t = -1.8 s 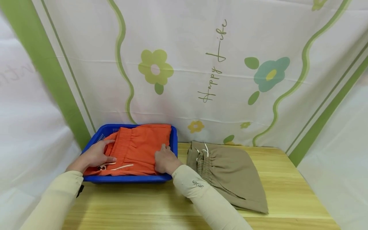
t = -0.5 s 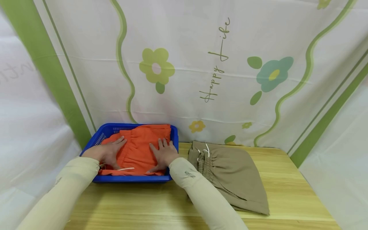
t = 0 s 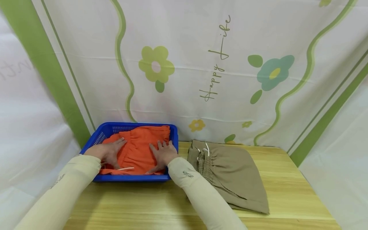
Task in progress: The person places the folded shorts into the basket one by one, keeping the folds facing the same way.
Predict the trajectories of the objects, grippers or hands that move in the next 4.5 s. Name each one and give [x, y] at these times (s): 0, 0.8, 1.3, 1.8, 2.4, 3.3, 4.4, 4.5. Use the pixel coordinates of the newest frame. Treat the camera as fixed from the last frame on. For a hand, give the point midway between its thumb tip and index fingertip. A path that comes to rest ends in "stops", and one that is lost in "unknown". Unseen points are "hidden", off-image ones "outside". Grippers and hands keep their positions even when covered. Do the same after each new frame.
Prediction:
left hand: [122, 157] [122, 157] [122, 156] [128, 147] [142, 148] [173, 158] [206, 171] [207, 171]
right hand: [147, 159] [146, 160] [144, 153] [152, 151] [169, 152] [201, 159] [235, 162] [237, 161]

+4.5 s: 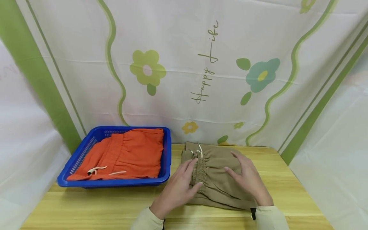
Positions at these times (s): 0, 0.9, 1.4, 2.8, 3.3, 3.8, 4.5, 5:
khaki folded shorts: [219, 176] [219, 176] [219, 176] [217, 182] [216, 183] [215, 185] [215, 182] [216, 177]
left hand: [200, 172] [193, 172] [189, 171] [188, 174] [190, 167] [199, 180] [198, 178] [199, 172]
right hand: [229, 161] [244, 168] [247, 170] [238, 175] [236, 169] [229, 172] [229, 170] [233, 164]

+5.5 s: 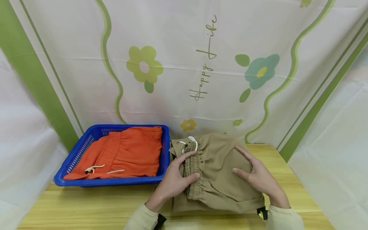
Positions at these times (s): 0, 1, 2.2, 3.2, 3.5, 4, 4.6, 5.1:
khaki folded shorts: [217, 173] [201, 157] [157, 148] [132, 145] [126, 145] [120, 148] stops
left hand: [198, 164] [177, 147] [134, 138] [109, 134] [103, 133] [100, 135] [99, 142] [99, 147]
right hand: [234, 159] [226, 145] [184, 136] [158, 134] [151, 134] [148, 136] [150, 143] [150, 151]

